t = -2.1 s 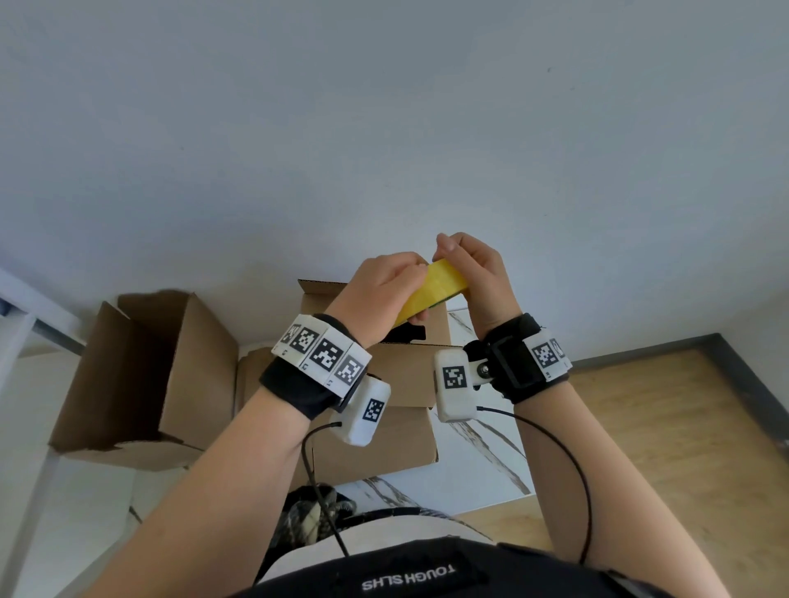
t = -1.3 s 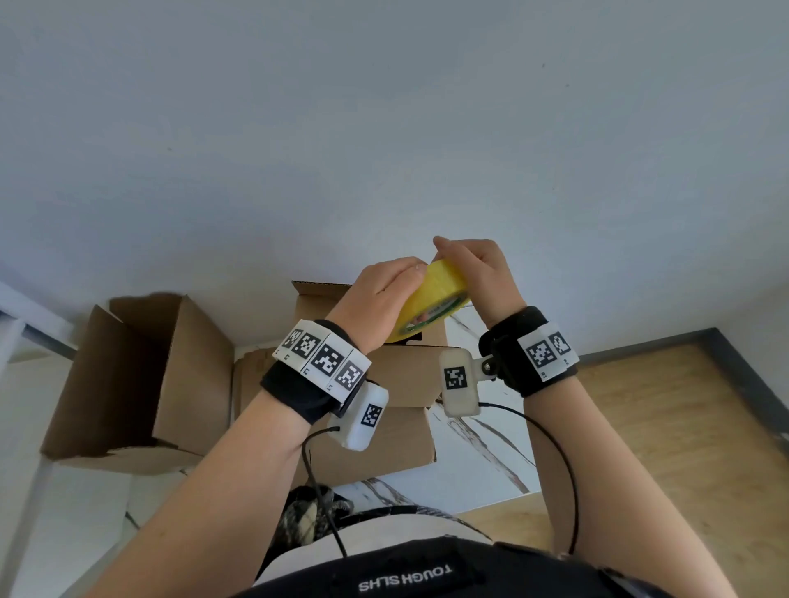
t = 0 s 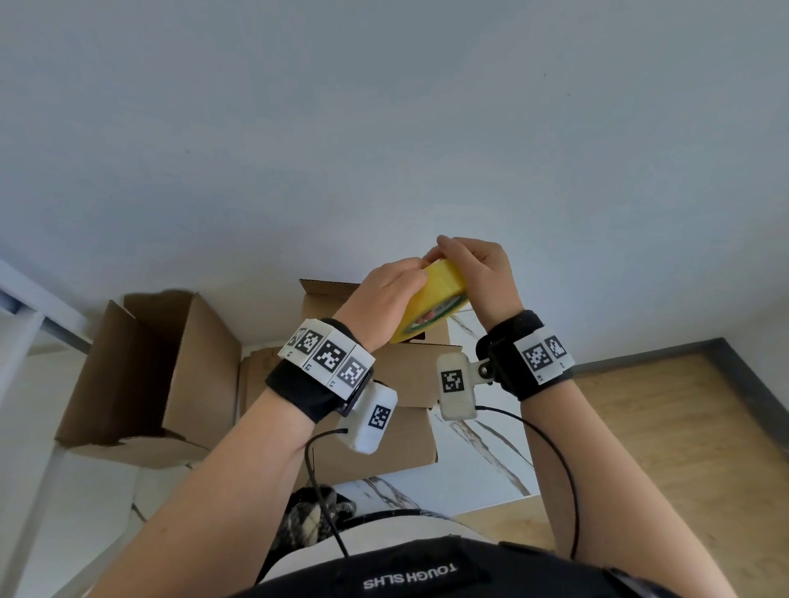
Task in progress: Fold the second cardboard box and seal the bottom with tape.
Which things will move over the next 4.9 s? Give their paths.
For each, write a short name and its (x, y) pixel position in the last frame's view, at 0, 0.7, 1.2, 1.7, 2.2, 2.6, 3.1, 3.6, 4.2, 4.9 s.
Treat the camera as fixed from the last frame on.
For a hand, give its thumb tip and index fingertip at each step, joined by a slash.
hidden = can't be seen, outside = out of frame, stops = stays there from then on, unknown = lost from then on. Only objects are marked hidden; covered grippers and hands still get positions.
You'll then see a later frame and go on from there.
yellow packing tape roll: (433, 298) (452, 288) (464, 279) (446, 270) (429, 284) (429, 284) (428, 282) (429, 279) (425, 271) (419, 259)
left hand: (423, 267)/(426, 290) (434, 273)/(452, 284) (459, 248)/(457, 262) (434, 241)/(443, 250) (415, 217)/(407, 259) (419, 222)/(403, 262) (418, 221)/(400, 256) (419, 219)/(401, 254) (402, 216)/(390, 254) (401, 201)/(388, 242)
right hand: (440, 238)/(429, 270) (464, 251)/(487, 275) (466, 235)/(484, 276) (449, 232)/(447, 270) (425, 271)/(428, 288) (433, 275)/(419, 284) (432, 271)/(413, 281) (432, 264)/(413, 277) (436, 259)/(413, 257) (421, 256)/(421, 230)

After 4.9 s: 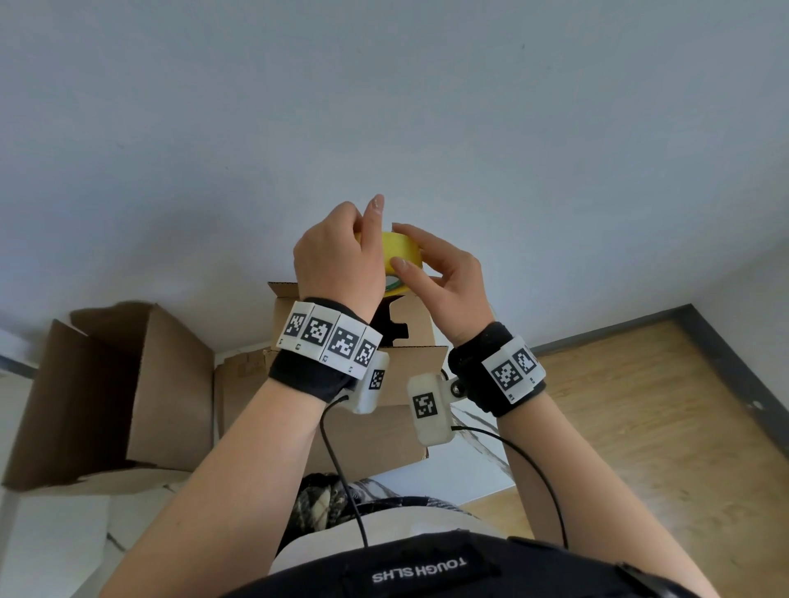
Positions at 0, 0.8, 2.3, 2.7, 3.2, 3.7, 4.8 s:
yellow packing tape roll: (397, 260) (390, 267) (389, 273) (385, 276) (379, 278) (377, 282) (371, 289)
left hand: (373, 197)/(362, 243) (363, 204)/(356, 251) (365, 209)/(353, 259) (356, 212)/(350, 261) (348, 214)/(343, 264) (348, 215)/(340, 265) (343, 226)/(335, 270)
right hand: (398, 257)/(397, 228) (400, 262)/(391, 233) (392, 268)/(391, 248) (392, 272)/(386, 246) (389, 271)/(382, 245) (384, 270)/(380, 253) (398, 269)/(374, 255)

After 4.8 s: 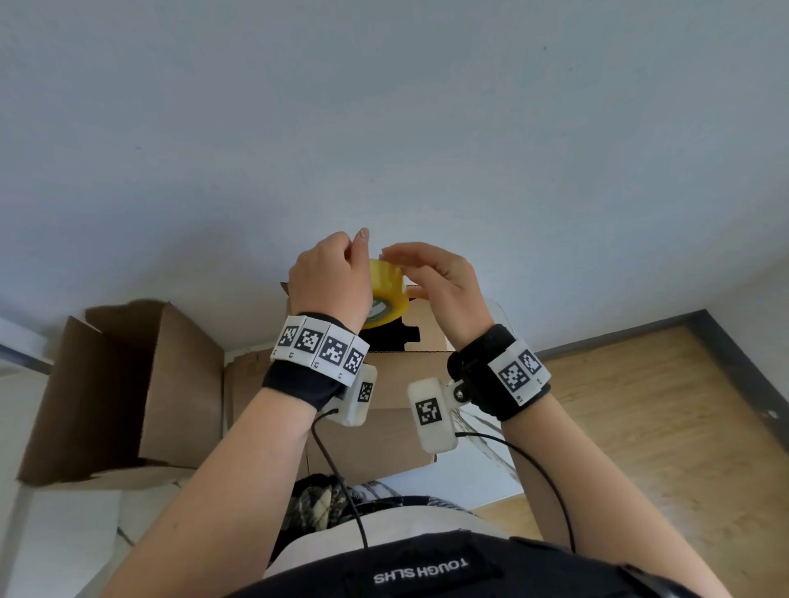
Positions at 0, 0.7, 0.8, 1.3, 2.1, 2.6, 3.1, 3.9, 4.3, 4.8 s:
yellow packing tape roll: (385, 292) (380, 289) (379, 289) (384, 289) (391, 288) (394, 314) (414, 282) (412, 304) (475, 271) (511, 312)
left hand: (358, 228)/(349, 273) (357, 219)/(348, 264) (358, 218)/(349, 265) (365, 221)/(354, 267) (367, 219)/(351, 268) (427, 250)/(402, 260) (424, 272)/(424, 239) (427, 278)/(423, 245) (485, 263)/(456, 243) (541, 180)/(538, 248)
right hand: (413, 272)/(388, 258) (397, 282)/(398, 286) (396, 277)/(397, 285) (401, 269)/(407, 283) (424, 254)/(426, 273) (437, 242)/(437, 257) (506, 225)/(498, 238) (568, 202)/(553, 206) (545, 95)/(545, 116) (553, 195)/(550, 214)

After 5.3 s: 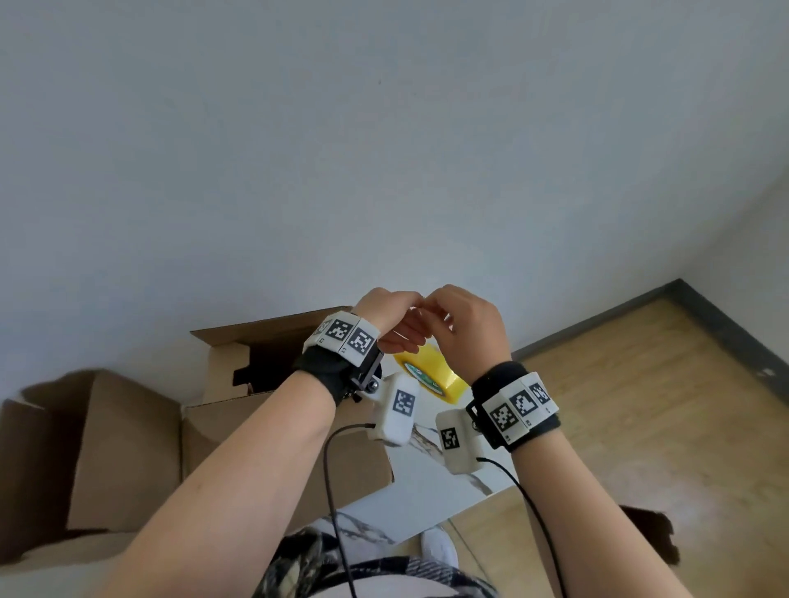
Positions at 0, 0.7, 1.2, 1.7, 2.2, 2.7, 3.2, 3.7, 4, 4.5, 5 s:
yellow packing tape roll: (432, 371) (418, 386) (405, 386) (425, 352) (414, 317) (401, 344) (422, 351) (423, 355) (421, 371) (416, 359) (424, 377)
left hand: (425, 307)/(429, 334) (408, 338)/(411, 359) (404, 337)/(414, 361) (373, 308)/(383, 338) (350, 287)/(336, 320) (327, 213)/(324, 252) (297, 193)/(304, 229) (261, 207)/(273, 240) (252, 188)/(266, 224) (215, 220)/(240, 248) (301, 215)/(311, 241)
right hand: (425, 312)/(427, 320) (422, 342)/(417, 350) (402, 389)/(411, 385) (414, 355)/(428, 336) (402, 317)/(418, 302) (401, 296)/(413, 325) (405, 309)/(423, 344) (414, 325)/(444, 351) (400, 335)/(446, 366) (411, 339)/(441, 368) (430, 366)/(446, 389)

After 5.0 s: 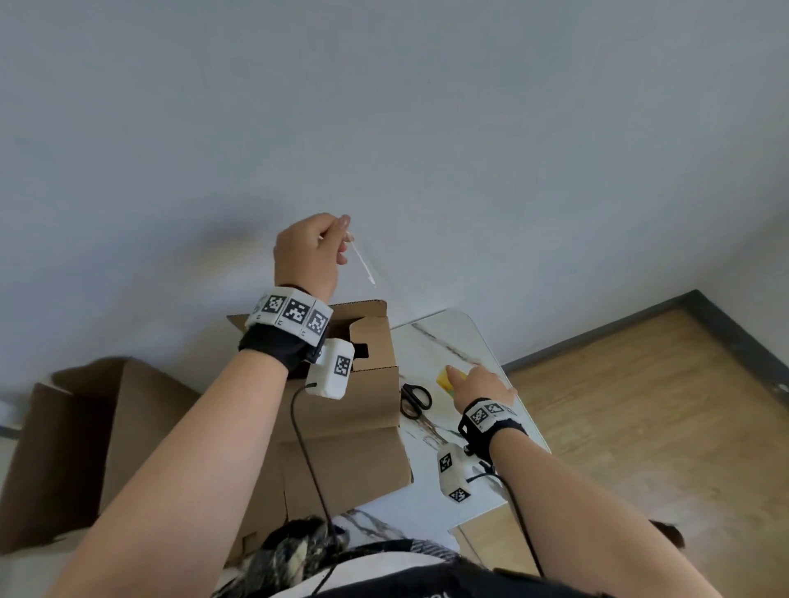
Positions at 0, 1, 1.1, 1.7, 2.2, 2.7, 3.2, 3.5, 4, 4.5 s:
yellow packing tape roll: (448, 379) (428, 369) (417, 364) (409, 349) (417, 353) (413, 347) (414, 330) (414, 334) (416, 336) (408, 338)
black-handled scissors: (417, 406) (417, 406) (417, 406) (417, 406) (411, 404) (445, 386) (454, 373) (443, 356) (437, 348) (430, 344)
left hand: (341, 213)/(349, 239) (368, 187)/(377, 216) (353, 185)/(363, 214) (342, 180)/(359, 205) (341, 185)/(358, 209) (360, 182)/(376, 206) (383, 171)/(402, 196) (393, 189)/(410, 211) (389, 196)/(406, 215) (363, 199)/(380, 219)
right hand: (454, 369)/(469, 392) (436, 362)/(442, 350) (432, 356)/(437, 343) (429, 382)/(426, 373) (419, 410)/(424, 405) (456, 398)/(464, 395) (451, 383)/(475, 373) (441, 364)/(467, 360) (438, 358)/(462, 354) (441, 354)/(450, 355)

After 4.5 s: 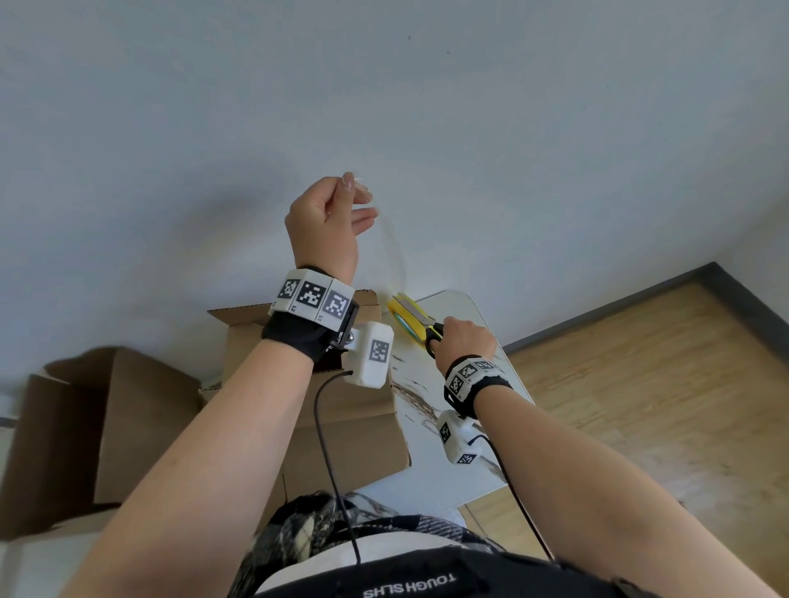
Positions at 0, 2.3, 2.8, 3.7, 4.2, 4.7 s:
yellow packing tape roll: (407, 321) (415, 364) stops
black-handled scissors: (427, 328) (457, 346) hidden hidden hidden hidden
strip of clear tape: (390, 242) (377, 255) (385, 254) (271, 262) (290, 242) (251, 159)
left hand: (343, 176)/(363, 198) (309, 214)/(336, 230) (307, 221)/(335, 237) (195, 237)/(223, 236) (245, 206)/(270, 210) (188, 166)/(211, 157)
right hand: (438, 338)/(448, 339) (442, 364)/(446, 374) (428, 296)/(426, 298) (311, 358)/(364, 269) (318, 342)/(286, 306) (311, 316)/(316, 309)

